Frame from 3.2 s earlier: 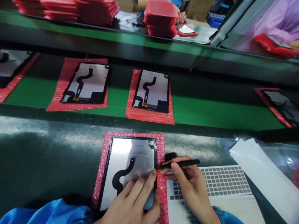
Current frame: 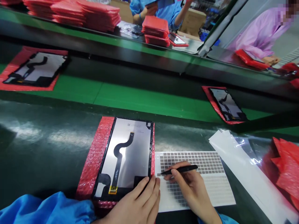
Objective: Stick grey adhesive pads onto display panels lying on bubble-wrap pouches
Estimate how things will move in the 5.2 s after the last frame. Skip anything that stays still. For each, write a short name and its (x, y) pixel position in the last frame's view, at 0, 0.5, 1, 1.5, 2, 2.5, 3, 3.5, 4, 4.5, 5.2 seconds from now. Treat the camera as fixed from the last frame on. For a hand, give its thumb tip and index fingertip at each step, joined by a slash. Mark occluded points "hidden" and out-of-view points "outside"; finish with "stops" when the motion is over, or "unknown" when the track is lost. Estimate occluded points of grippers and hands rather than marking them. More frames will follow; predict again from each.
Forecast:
black tweezers: (180, 170) (173, 147) (170, 139) (170, 139) (172, 138) (192, 152) (182, 210) (183, 208) (182, 204) (167, 158) (130, 125)
small grey adhesive pad: (159, 175) (151, 152) (149, 145) (150, 145) (150, 146) (150, 146) (149, 146) (149, 146) (149, 146) hidden hidden
small grey adhesive pad: hidden hidden hidden hidden hidden hidden hidden hidden hidden (140, 162) (111, 132)
left hand: (157, 208)/(160, 191) (155, 191)/(155, 176) (150, 174)/(151, 155) (151, 172)/(151, 152) (151, 170)/(150, 148) (151, 169)/(151, 146) outside outside outside (144, 192)/(147, 183) (129, 172)/(139, 162)
right hand: (172, 169)/(171, 169) (168, 144)/(168, 145) (165, 138)/(164, 138) (164, 138)/(163, 139) (166, 137)/(165, 137) (185, 152)/(183, 150) (174, 212)/(173, 202) (173, 211)/(171, 202) (174, 205)/(172, 201) (158, 155)/(158, 157) (121, 122)/(127, 127)

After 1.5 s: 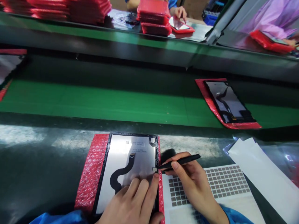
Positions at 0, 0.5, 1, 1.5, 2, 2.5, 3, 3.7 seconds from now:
black tweezers: (180, 162) (183, 160) (215, 189) outside outside outside (181, 206) (127, 150)
small grey adhesive pad: hidden hidden hidden hidden hidden hidden (143, 205) (104, 157)
left hand: (159, 207)/(157, 175) (158, 202)/(155, 171) (159, 205)/(157, 171) outside outside outside outside/(155, 217) (132, 198)/(143, 182)
right hand: (173, 160)/(171, 160) (176, 159)/(173, 157) (205, 189)/(201, 182) outside outside outside (167, 201)/(168, 198) (115, 147)/(124, 148)

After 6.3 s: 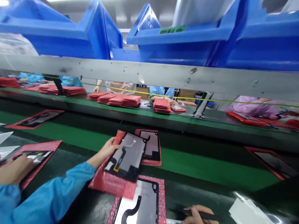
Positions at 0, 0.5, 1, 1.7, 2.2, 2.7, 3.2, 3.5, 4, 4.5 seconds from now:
black tweezers: hidden hidden (195, 212) (199, 214) (189, 221) (189, 218) (176, 204) stops
display panel on red bubble-wrap pouch: (126, 156) (117, 141) (108, 140) stops
display panel on red bubble-wrap pouch: (149, 145) (149, 145) (144, 144) outside outside outside stops
small grey adhesive pad: hidden hidden hidden hidden hidden outside (159, 215) (157, 217) stops
left hand: (123, 141)/(122, 140) (128, 134)/(126, 132) (137, 136)/(136, 135) outside outside outside outside outside/(158, 223) outside/(159, 220) outside/(159, 220)

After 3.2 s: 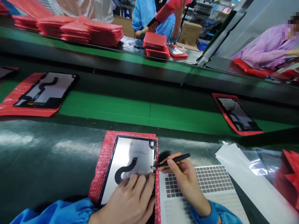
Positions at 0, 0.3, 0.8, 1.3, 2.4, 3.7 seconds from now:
black tweezers: (174, 161) (173, 162) (173, 161) (173, 161) (183, 163) (189, 202)
left hand: (149, 194)/(153, 175) (149, 193)/(153, 174) (149, 192)/(154, 173) (149, 192)/(154, 172) (150, 191)/(154, 168) outside
right hand: (168, 158)/(168, 160) (166, 160)/(166, 161) (166, 160)/(166, 161) (166, 160)/(165, 161) (180, 159)/(179, 160) (179, 202)/(176, 198)

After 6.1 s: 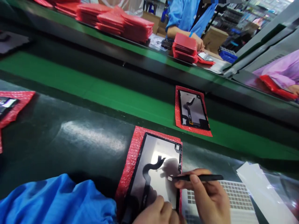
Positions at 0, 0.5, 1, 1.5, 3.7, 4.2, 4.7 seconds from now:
black tweezers: (197, 178) (164, 152) (164, 152) (165, 150) hidden (268, 215) (252, 206)
display panel on red bubble-wrap pouch: (193, 110) (193, 110) (193, 110) (193, 110) hidden hidden (150, 188)
small grey adhesive pad: (170, 179) (143, 153) (142, 153) (144, 152) hidden hidden hidden
right hand: (191, 174)/(190, 175) (156, 149)/(157, 151) (156, 148)/(157, 151) (159, 146)/(158, 148) unknown

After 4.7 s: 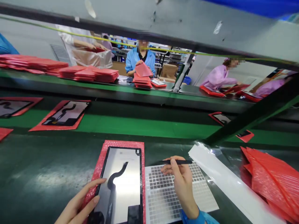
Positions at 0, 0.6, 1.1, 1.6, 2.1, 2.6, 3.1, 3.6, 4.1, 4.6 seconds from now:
black tweezers: (177, 162) (162, 165) (162, 164) (154, 159) (154, 161) (153, 161) (161, 159) (165, 191) stops
small grey adhesive pad: hidden hidden (149, 173) (139, 167) (138, 169) stops
left hand: (98, 196)/(105, 181) outside/(150, 195) (149, 214)/(149, 190) (141, 199)/(141, 181) (137, 201)/(140, 177) (137, 201)/(140, 174) (135, 197)/(139, 171) outside/(149, 219) outside/(148, 220) outside/(149, 218)
right hand: (172, 158)/(170, 159) (157, 164)/(157, 166) (157, 163)/(158, 165) (150, 157)/(151, 159) (149, 161)/(149, 161) (149, 161)/(149, 162) (158, 159)/(157, 159) (160, 194)/(157, 189) stops

